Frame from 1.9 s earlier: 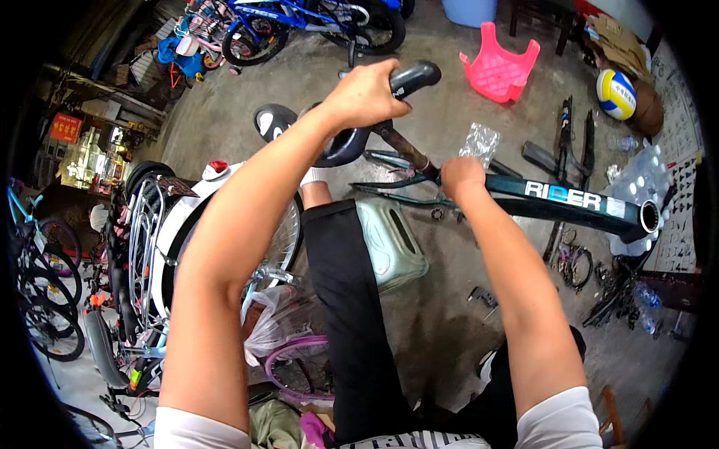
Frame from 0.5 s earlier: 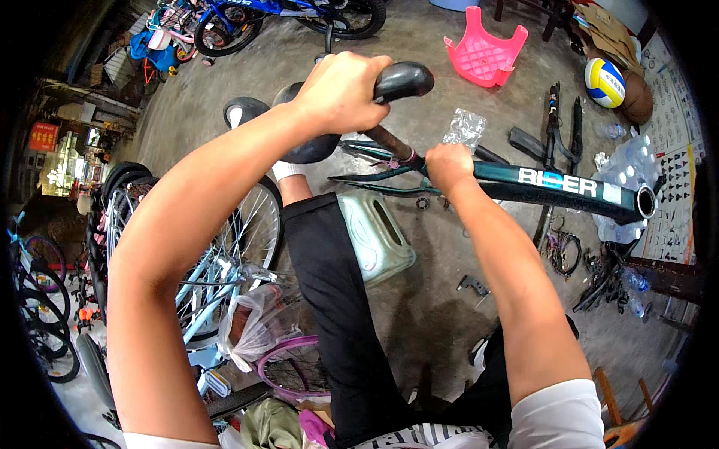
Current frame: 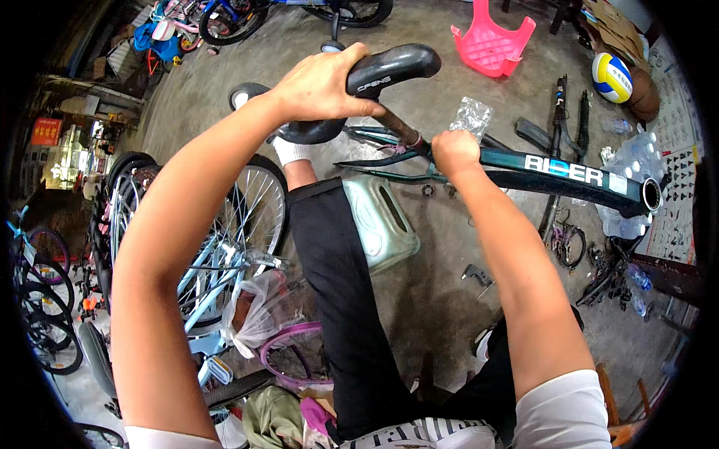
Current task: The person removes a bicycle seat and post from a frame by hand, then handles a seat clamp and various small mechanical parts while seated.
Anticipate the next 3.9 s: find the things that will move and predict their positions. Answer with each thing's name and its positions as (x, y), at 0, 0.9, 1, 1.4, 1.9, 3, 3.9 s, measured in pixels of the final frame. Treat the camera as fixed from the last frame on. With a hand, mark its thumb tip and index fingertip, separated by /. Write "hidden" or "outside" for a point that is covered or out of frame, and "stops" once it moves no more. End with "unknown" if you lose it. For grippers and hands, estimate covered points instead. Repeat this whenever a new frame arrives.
black bicycle saddle with seat post: (362, 84) (428, 100) (421, 94) (429, 104) (433, 86) (430, 82) (424, 104)
teal RIDER bicycle frame: (503, 164) (545, 164) (541, 161) (551, 172) (592, 167) stops
left hand: (378, 105)/(371, 63) (465, 90)/(436, 58) (459, 86)/(435, 48) (466, 97)/(449, 50) (451, 70)/(422, 34) (362, 73)/(377, 83) (363, 100)/(373, 115)
right hand: (444, 150)/(443, 150) (495, 157)/(496, 141) (506, 156)/(511, 140) (518, 151)/(523, 144) (513, 100)/(512, 83) (518, 19)/(513, 29) (498, 14)/(493, 27)

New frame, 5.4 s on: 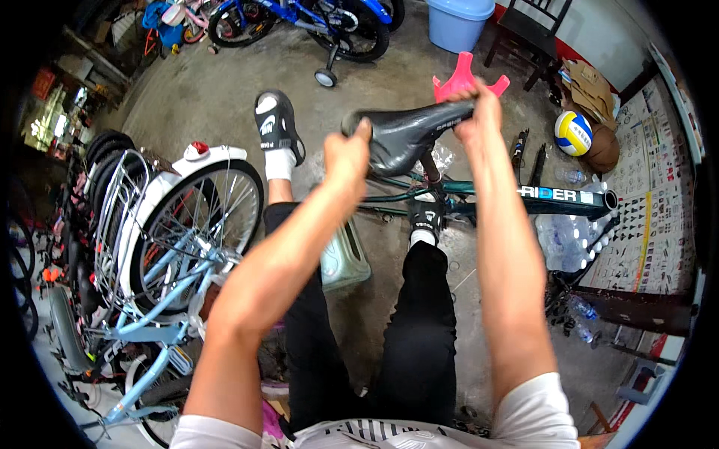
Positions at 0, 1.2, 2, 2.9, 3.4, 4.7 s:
black bicycle saddle with seat post: (404, 132) (382, 142) (396, 142) (392, 142) (386, 145) (377, 152)
purple seat clamp: (434, 182) (434, 182) (434, 182) (434, 182) (434, 182) (420, 189)
left hand: (363, 119)/(362, 133) (355, 113)/(352, 121) (359, 128)/(363, 140) (354, 130)/(357, 139) (351, 132)/(350, 146) (410, 202)/(409, 196)
right hand: (480, 85)/(471, 95) (490, 125)/(475, 140) (468, 73)/(464, 84) (460, 64)/(457, 78) (453, 63)/(455, 79) (420, 91)/(427, 95)

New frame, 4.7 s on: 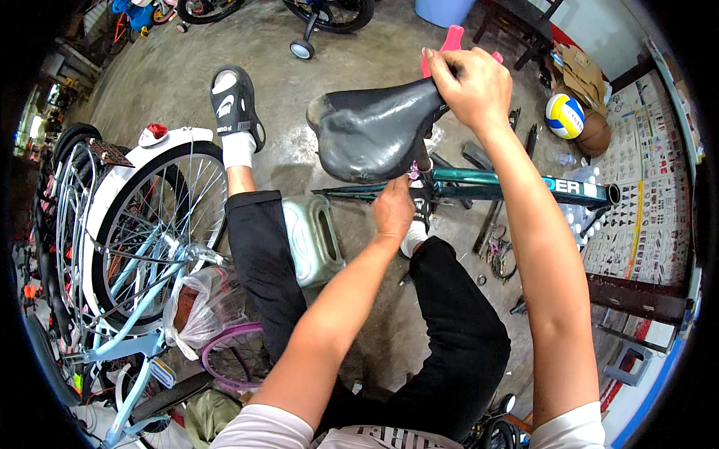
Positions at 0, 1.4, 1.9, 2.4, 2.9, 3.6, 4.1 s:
black bicycle saddle with seat post: (382, 126) (398, 115) stops
left hand: (407, 184)/(406, 177) (401, 176)/(406, 183) (417, 183)/(398, 176) (415, 178)/(403, 175) (408, 169)/(426, 178) (309, 243)/(316, 238) (301, 262)/(298, 249)
right hand: (435, 56)/(441, 63) (414, 152)/(415, 155) (413, 157)/(416, 161) (415, 154)/(413, 156) (410, 151)/(411, 155) (448, 368)/(448, 370) (424, 437)/(426, 437)

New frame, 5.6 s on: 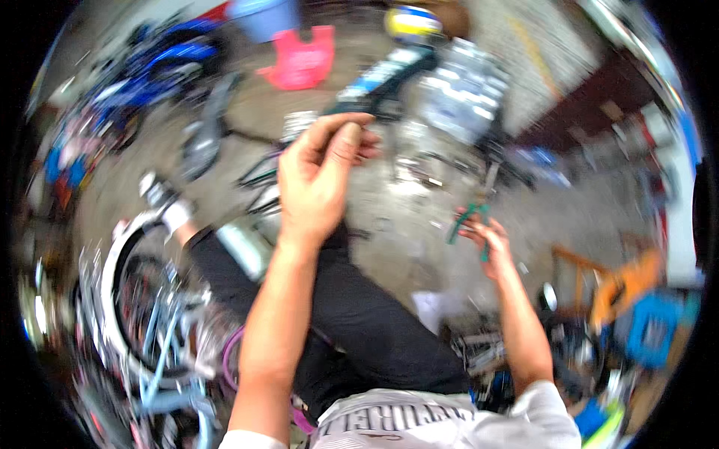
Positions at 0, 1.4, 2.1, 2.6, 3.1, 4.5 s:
green-handled pliers: (476, 213) (302, 112) (305, 116) (298, 124) stops
left hand: (355, 135)/(367, 128) (301, 208)/(305, 210) (297, 195)/(305, 198) (282, 153)/(307, 153) (281, 155)/(302, 151) (285, 157)/(292, 165)
right hand: (480, 227)/(468, 215) (299, 123)/(300, 114) (309, 117)/(304, 118) (308, 128)/(303, 124) stops

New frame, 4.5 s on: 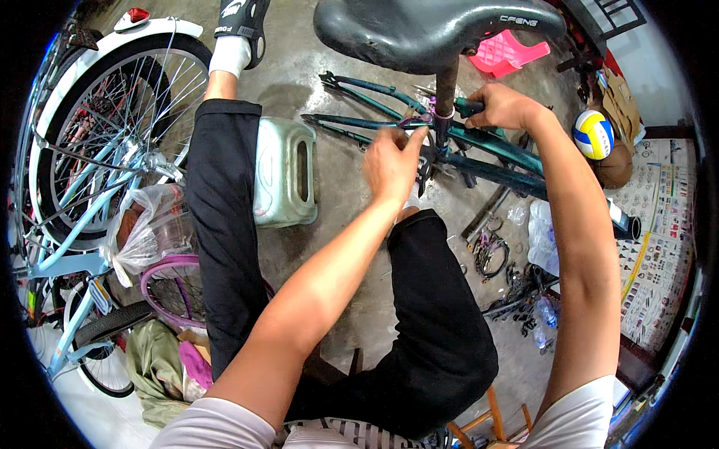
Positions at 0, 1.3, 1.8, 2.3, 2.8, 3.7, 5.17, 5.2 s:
black bicycle saddle with seat post: (421, 27) (421, 27) (421, 27) (421, 27) (421, 27) (421, 27) (431, 6) (434, 12)
green-handled pliers: (463, 107) (471, 108) (471, 109) (471, 105) (502, 88) (418, 325) hidden hidden
left hand: (424, 125)/(417, 138) (440, 123)/(417, 119) (419, 116)/(432, 130) (422, 108)/(438, 118) (382, 154)/(389, 166) (523, 204)/(503, 194) outside outside
right hand: (472, 126)/(472, 109) (470, 126)/(473, 111) (472, 126)/(470, 108) (474, 124)/(472, 109) (517, 103)/(512, 86) (427, 344)/(436, 346) (527, 20)/(505, 21) (532, 21)/(511, 21)

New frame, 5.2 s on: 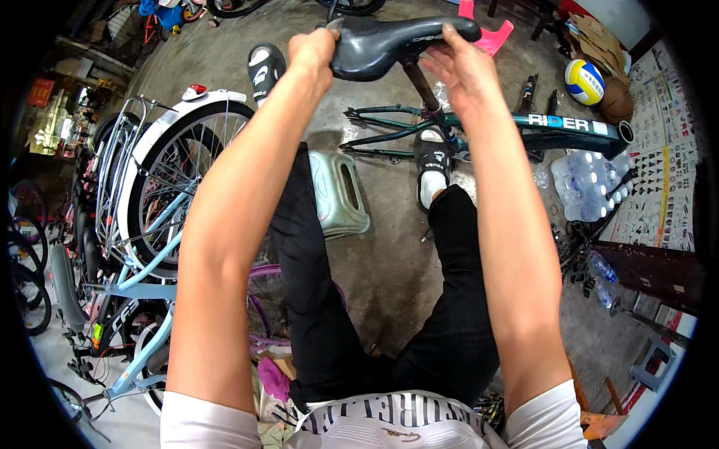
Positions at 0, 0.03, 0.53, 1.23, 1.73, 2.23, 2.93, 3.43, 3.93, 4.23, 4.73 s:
black bicycle saddle with seat post: (388, 45) (391, 47) (392, 45) (388, 39) (390, 40) (373, 40) (365, 33) (385, 13) (387, 5) outside (341, 141)
left hand: (337, 29)/(332, 39) (340, 33)/(334, 42) (340, 30)/(334, 37) (333, 26)/(330, 31) (334, 29)/(333, 28) (319, 24)/(319, 23) (303, 24)/(304, 25) (290, 30)/(296, 31) (292, 26)/(298, 26) (264, 36)/(276, 38) (328, 182)/(348, 170)
right hand: (443, 25)/(438, 31) (448, 23)/(442, 28) (451, 14)/(443, 23) (451, 24)/(440, 33) (452, 15)/(446, 23) (415, 29)/(420, 39) (413, 12)/(430, 24) (399, 5)/(425, 19) outside/(434, 17) outside (255, 145)/(255, 125)

